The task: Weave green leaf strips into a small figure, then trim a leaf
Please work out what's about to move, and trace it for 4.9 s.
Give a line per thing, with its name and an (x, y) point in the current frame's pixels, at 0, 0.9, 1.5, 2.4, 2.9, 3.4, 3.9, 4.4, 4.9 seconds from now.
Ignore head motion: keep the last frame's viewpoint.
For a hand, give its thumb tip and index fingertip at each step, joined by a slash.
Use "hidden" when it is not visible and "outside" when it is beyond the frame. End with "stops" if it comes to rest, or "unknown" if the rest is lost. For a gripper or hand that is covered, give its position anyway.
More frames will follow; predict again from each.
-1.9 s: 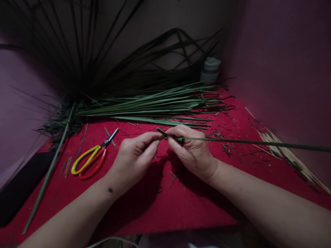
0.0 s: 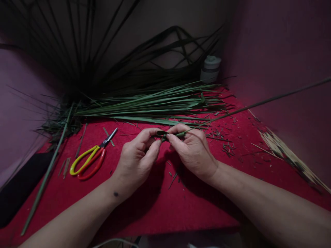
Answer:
left hand: (163, 143)/(163, 135) (165, 142)/(165, 136) (161, 139)/(158, 124) (158, 141)/(163, 137) (158, 139)/(161, 141) (158, 139)/(162, 138) (159, 140)/(161, 136) (162, 139)/(162, 140) (161, 141)/(160, 145)

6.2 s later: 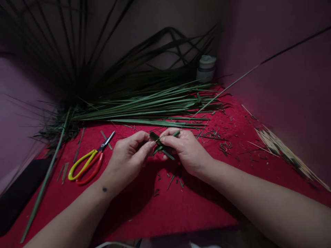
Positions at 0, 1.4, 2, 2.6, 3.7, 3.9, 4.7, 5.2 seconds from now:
woven green leaf figure with long stem: (163, 144) (162, 132) (161, 134) (163, 138) (165, 141) (166, 141) (168, 137) (165, 136)
short thin wooden pick: (157, 141) (152, 130) (150, 134) (155, 139) (155, 141) (153, 139) (145, 129) (138, 128)
left hand: (156, 143)/(154, 149) (154, 135)/(152, 139) (157, 138)/(154, 142) (158, 137)/(155, 142) (157, 143)/(157, 144) (152, 137)/(152, 138) (148, 133)/(146, 133) (142, 135)/(138, 128)
right hand: (162, 139)/(162, 143) (160, 135)/(160, 132) (161, 134)/(160, 135) (159, 142)/(160, 139) (163, 148)/(163, 144) (162, 147)/(162, 142) (164, 134)/(167, 132) (163, 133)/(162, 131)

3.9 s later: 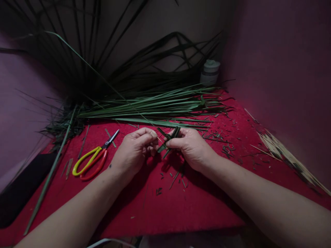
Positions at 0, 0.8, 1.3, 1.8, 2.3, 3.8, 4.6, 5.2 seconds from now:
short thin wooden pick: (158, 138) (151, 128) (145, 127) (161, 122) (162, 128) (159, 127) (157, 133) (155, 131)
left hand: (157, 136)/(157, 137) (153, 132)/(152, 132) (148, 134)/(145, 127) (170, 132)/(165, 136) (168, 136)/(160, 138) (168, 135)/(158, 139) (165, 138)/(158, 144) (157, 131)/(156, 132)
right hand: (166, 146)/(166, 141) (169, 133)/(172, 132) (168, 133)/(167, 131) (166, 136)/(166, 138) (168, 139)/(168, 141) (168, 139)/(176, 141) (165, 144)/(169, 147) (167, 141)/(171, 143)

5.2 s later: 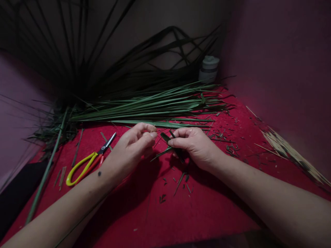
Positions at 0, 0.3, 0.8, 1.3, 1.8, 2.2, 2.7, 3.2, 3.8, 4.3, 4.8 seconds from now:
short thin wooden pick: (156, 134) (162, 141) (163, 141) (162, 140) (165, 142) (165, 145) hidden hidden hidden hidden hidden
left hand: (158, 134)/(156, 135) (162, 142)/(161, 150) (161, 147)/(166, 146) (161, 146)/(166, 146) (162, 149)/(168, 145) (161, 151)/(167, 151) (166, 150)/(166, 157) (166, 152)/(164, 158) (164, 151)/(162, 156) (165, 146)/(158, 153) (165, 147)/(158, 154)
right hand: (169, 144)/(173, 146) (170, 143)/(172, 146) (167, 145)/(172, 148) (166, 142)/(170, 146) (168, 143)/(172, 148) (170, 145)/(169, 150) (173, 146)/(171, 152) (171, 147)/(171, 153) (172, 145)/(169, 151) (170, 146)/(169, 153) (170, 148)/(168, 154)

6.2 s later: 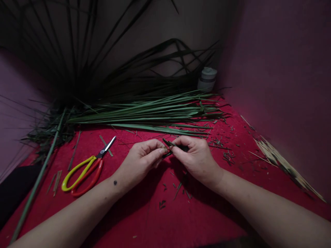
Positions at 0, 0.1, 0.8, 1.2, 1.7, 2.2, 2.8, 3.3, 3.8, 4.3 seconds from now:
woven green leaf figure with long stem: (170, 147) (170, 147) (171, 150) (173, 152) (174, 152) (174, 153) (172, 152) (172, 153) (169, 151) (171, 149)
left hand: (169, 150)/(166, 158) (169, 151)/(166, 159) (168, 150)/(164, 157) (167, 151)/(163, 157) (169, 151)/(164, 159) (168, 150)/(165, 157) (168, 150)/(162, 157) (169, 152)/(163, 157) (168, 149)/(161, 155) (168, 147)/(166, 144)
right hand: (174, 148)/(168, 150) (173, 149)/(167, 151) (171, 148)/(174, 155) (170, 149)/(172, 152) (171, 150)/(172, 152) (170, 148)/(172, 153) (170, 147)/(172, 153) (170, 149)/(173, 155) (169, 148)/(171, 150) (170, 147)/(172, 146)

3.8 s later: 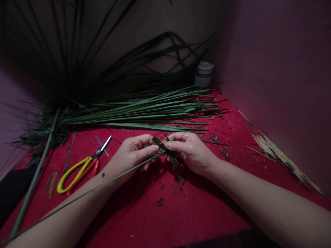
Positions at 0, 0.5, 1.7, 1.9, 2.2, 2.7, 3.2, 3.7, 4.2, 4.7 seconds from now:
woven green leaf figure with long stem: (165, 149) (167, 147) (166, 156) (166, 160) (164, 158) (163, 158) (163, 158) (163, 157) stops
left hand: (163, 147)/(157, 153) (163, 145)/(162, 142) (165, 151)/(163, 157) (159, 140)/(157, 145) (149, 135)/(146, 134) (156, 138)/(153, 139) (163, 146)/(163, 150) (163, 146)/(162, 151) (166, 148)/(160, 153) (163, 152)/(163, 151)
right hand: (164, 146)/(167, 148) (166, 145)/(168, 144) (164, 162)/(168, 162) (164, 166)/(168, 166) (162, 161)/(165, 158) (161, 161)/(169, 155) (162, 157)/(163, 154) (166, 153)/(164, 156) (166, 152)/(163, 156) (167, 150)/(163, 156)

